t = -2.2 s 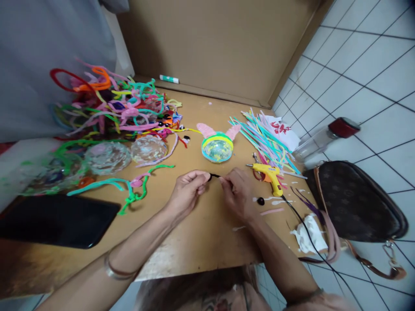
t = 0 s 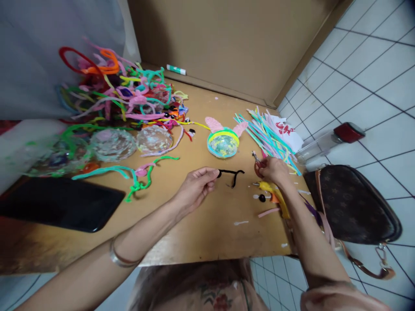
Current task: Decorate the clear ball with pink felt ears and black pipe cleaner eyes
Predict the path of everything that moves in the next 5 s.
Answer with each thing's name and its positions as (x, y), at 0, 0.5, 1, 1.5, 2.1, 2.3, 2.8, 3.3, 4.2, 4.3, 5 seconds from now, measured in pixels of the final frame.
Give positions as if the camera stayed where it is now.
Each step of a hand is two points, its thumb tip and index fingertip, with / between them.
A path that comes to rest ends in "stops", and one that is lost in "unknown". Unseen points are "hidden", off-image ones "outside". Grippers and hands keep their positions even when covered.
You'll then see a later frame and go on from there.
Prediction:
black pipe cleaner coil: (220, 173) (220, 172) (230, 188) (224, 185) (219, 174) (219, 174) (216, 172) (224, 179) (233, 189) (229, 184) (231, 189)
red-handled scissors: (259, 164) (248, 203) (236, 206) (250, 210) (240, 211) (240, 211) (235, 208) (248, 209) (251, 202) (253, 198) (247, 198)
left hand: (222, 173)/(216, 176) (221, 173)/(215, 177) (232, 188)/(228, 190) (230, 185)/(223, 187) (222, 175)/(215, 177) (222, 175)/(216, 177) (219, 172)/(213, 174) (226, 178)/(223, 179) (236, 192)/(234, 194) (232, 185)/(230, 187) (233, 189)/(232, 193)
right hand: (261, 169)/(261, 167) (240, 211)/(247, 192) (229, 206)/(233, 193) (243, 213)/(243, 203) (276, 199)/(281, 199) (279, 198)/(280, 201) (241, 213)/(240, 206) (247, 213)/(239, 207) (252, 209)/(245, 196) (248, 207)/(251, 192) (246, 207)/(246, 192)

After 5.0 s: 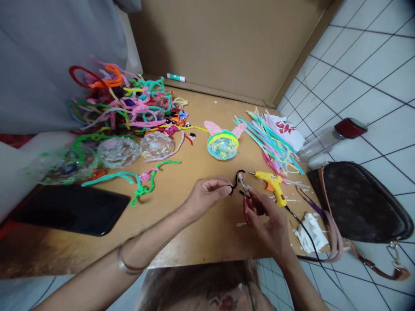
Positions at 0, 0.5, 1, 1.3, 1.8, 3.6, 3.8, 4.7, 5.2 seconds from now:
black pipe cleaner coil: (231, 189) (233, 190) (230, 188) (234, 196) (232, 196) (211, 165) (213, 166) (214, 168) (215, 169)
yellow hot glue gun: (272, 181) (272, 181) (272, 181) (272, 181) (272, 181) (251, 168) stops
red-handled scissors: (248, 198) (246, 201) (256, 186) (265, 166) (252, 159) (255, 154) stops
left hand: (233, 189)/(232, 193) (228, 193)/(235, 193) (227, 191)/(231, 191) (231, 198)/(233, 198) (231, 196)/(229, 198) (214, 164)/(209, 171) (214, 163)/(210, 173) (216, 166)/(211, 176) (215, 165)/(210, 177)
right hand: (248, 207)/(247, 192) (245, 207)/(244, 197) (256, 193)/(255, 184) (267, 171)/(265, 164) (259, 160)/(255, 161) (244, 175)/(245, 175) (245, 175)/(245, 175) (246, 177)/(250, 182) (248, 178)/(253, 181)

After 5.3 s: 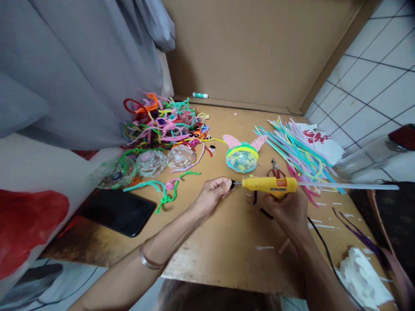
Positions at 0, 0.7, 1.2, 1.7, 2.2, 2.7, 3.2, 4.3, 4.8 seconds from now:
black pipe cleaner coil: (232, 184) (233, 185) (232, 184) (235, 187) (236, 188) (240, 194) stops
yellow hot glue gun: (273, 186) (274, 186) (276, 187) (293, 176) (290, 181) stops
left hand: (234, 182)/(228, 193) (234, 181)/(227, 194) (234, 181)/(227, 194) (237, 183)/(228, 196) (237, 186)/(232, 195) (242, 191)/(235, 202) (242, 193)/(237, 201) (240, 190)/(237, 198) (241, 191)/(239, 197)
right hand: (269, 194)/(275, 199) (270, 194)/(275, 198) (270, 195)/(273, 196) (284, 178)/(290, 180) (263, 186)/(258, 186) (248, 194)/(243, 195) (248, 193)/(245, 199) (242, 200)/(242, 196) (238, 198)/(242, 196)

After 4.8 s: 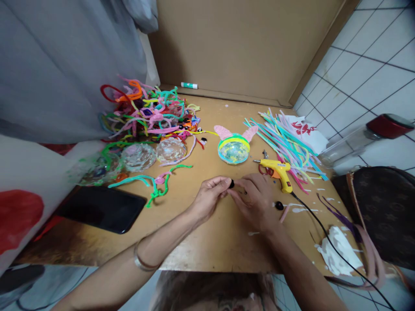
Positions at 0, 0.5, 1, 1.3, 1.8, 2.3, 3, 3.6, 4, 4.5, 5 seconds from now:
black pipe cleaner coil: (231, 183) (232, 183) (233, 173) (235, 166) (233, 171) (234, 175) stops
left hand: (233, 181)/(232, 187) (232, 180)/(229, 188) (235, 169)/(231, 179) (239, 162)/(232, 173) (231, 165)/(231, 179) (236, 171)/(230, 181) (232, 174)/(230, 178) (231, 168)/(228, 181) (234, 172)/(229, 179) stops
right hand: (230, 187)/(234, 185) (232, 186)/(234, 186) (233, 175)/(234, 175) (236, 169)/(238, 169) (234, 174)/(236, 174) (234, 177)/(236, 177) (231, 179)/(233, 179) stops

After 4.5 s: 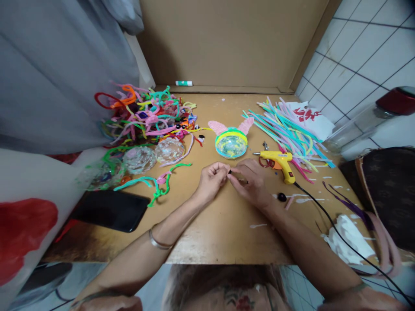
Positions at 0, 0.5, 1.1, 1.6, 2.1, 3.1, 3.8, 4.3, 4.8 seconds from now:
left hand: (231, 166)/(227, 175) (230, 166)/(227, 175) (227, 165)/(227, 173) (228, 165)/(228, 173) (228, 165)/(228, 176) (232, 170)/(236, 166) (232, 170)/(236, 166) stops
right hand: (231, 174)/(231, 174) (230, 174)/(230, 173) (231, 172)/(231, 167) (231, 173)/(231, 170) (233, 171)/(233, 170) (237, 166)/(235, 168) (237, 166)/(235, 166) (237, 167)/(234, 167) (236, 168)/(236, 171)

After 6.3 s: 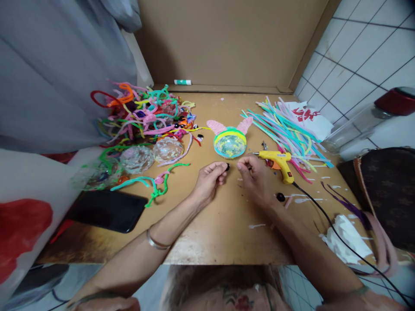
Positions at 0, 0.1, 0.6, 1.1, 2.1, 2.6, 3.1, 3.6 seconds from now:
right hand: (240, 163)/(241, 170) (238, 164)/(237, 170) (229, 171)/(227, 167) (233, 169)/(232, 166) (232, 167)/(233, 165) (232, 170)/(229, 169) (232, 171)/(227, 168) (235, 167)/(233, 162)

